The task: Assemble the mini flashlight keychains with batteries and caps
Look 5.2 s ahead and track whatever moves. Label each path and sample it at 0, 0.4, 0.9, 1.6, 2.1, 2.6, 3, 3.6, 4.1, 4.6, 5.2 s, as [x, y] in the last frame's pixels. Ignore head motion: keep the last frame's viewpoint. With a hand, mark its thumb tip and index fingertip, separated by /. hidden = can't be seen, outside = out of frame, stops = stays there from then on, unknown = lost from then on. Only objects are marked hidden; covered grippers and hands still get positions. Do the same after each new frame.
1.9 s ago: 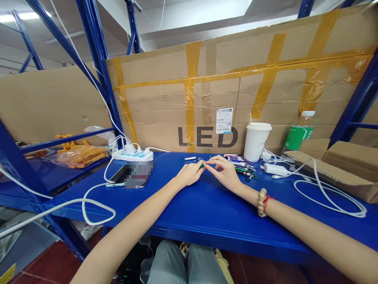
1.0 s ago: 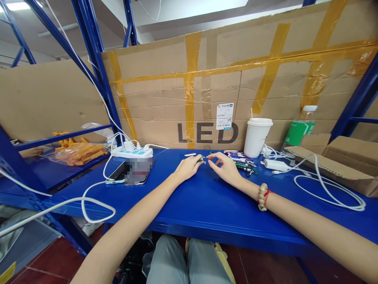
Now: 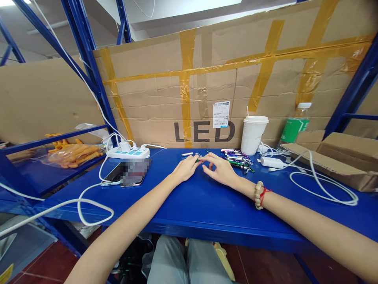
green mini flashlight body: [197, 160] [196, 161] [194, 161] [196, 163] [200, 163] [190, 154] [195, 158] [197, 161] stops
left hand: [201, 162]/[200, 164] [201, 161]/[199, 162] [198, 160]/[196, 162] [201, 163]/[198, 165] [204, 163]/[205, 162] [194, 154]/[192, 158] [198, 159]/[199, 160] [200, 161]/[202, 163] [201, 163]/[202, 163] [201, 161]/[206, 159] [201, 161]/[203, 161]
right hand: [205, 166]/[198, 161] [205, 168]/[202, 158] [203, 170]/[197, 166] [204, 163]/[203, 159] [204, 161]/[200, 157] [209, 162]/[208, 162] [210, 164]/[208, 164] [206, 167]/[202, 165] [205, 168]/[201, 169] stops

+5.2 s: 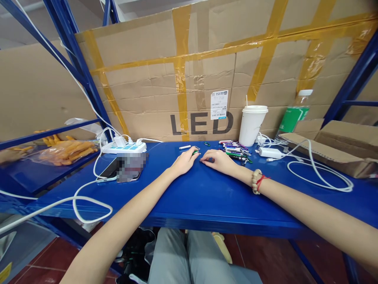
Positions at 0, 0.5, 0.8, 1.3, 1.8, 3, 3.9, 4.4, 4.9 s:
small silver button battery: [200, 161] [204, 165] [202, 161] [199, 160] [203, 160] [196, 147] [197, 150] stops
right hand: [204, 161]/[200, 162] [204, 163]/[204, 164] [204, 161]/[203, 162] [200, 161]/[198, 161] [203, 159]/[204, 158] [196, 146]/[195, 149] [197, 153]/[194, 154] [198, 157]/[204, 159] [197, 152]/[203, 158]

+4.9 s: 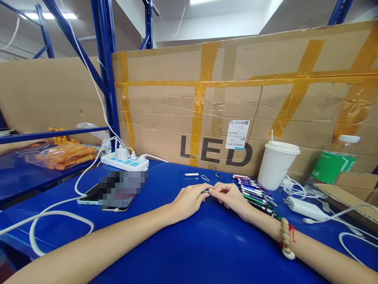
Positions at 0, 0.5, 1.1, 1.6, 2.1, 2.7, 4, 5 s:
left hand: [208, 193]/[216, 191] [206, 188]/[209, 186] [207, 192]/[210, 192] [208, 196]/[209, 197] [207, 195]/[209, 194] [208, 194]/[208, 196] [208, 194]/[209, 196] [208, 192]/[211, 194]
right hand: [208, 189]/[214, 199] [209, 185]/[208, 186] [209, 193]/[214, 198] [210, 196]/[219, 199] [208, 192]/[216, 196] [207, 190]/[212, 192] [211, 186]/[211, 188] [212, 188]/[214, 186]

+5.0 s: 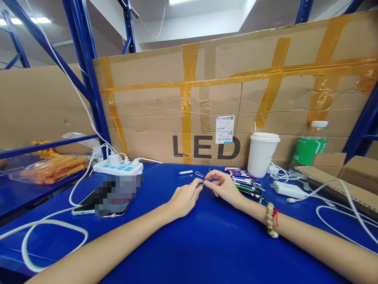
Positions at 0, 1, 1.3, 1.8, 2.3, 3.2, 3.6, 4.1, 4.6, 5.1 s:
right hand: [203, 182]/[206, 181] [202, 188]/[202, 187] [203, 189]/[204, 189] [203, 193]/[207, 194] [203, 190]/[210, 194] [201, 184]/[206, 191] [203, 186]/[200, 183] [204, 191]/[203, 190] [202, 195]/[203, 193] [202, 195]/[201, 192]

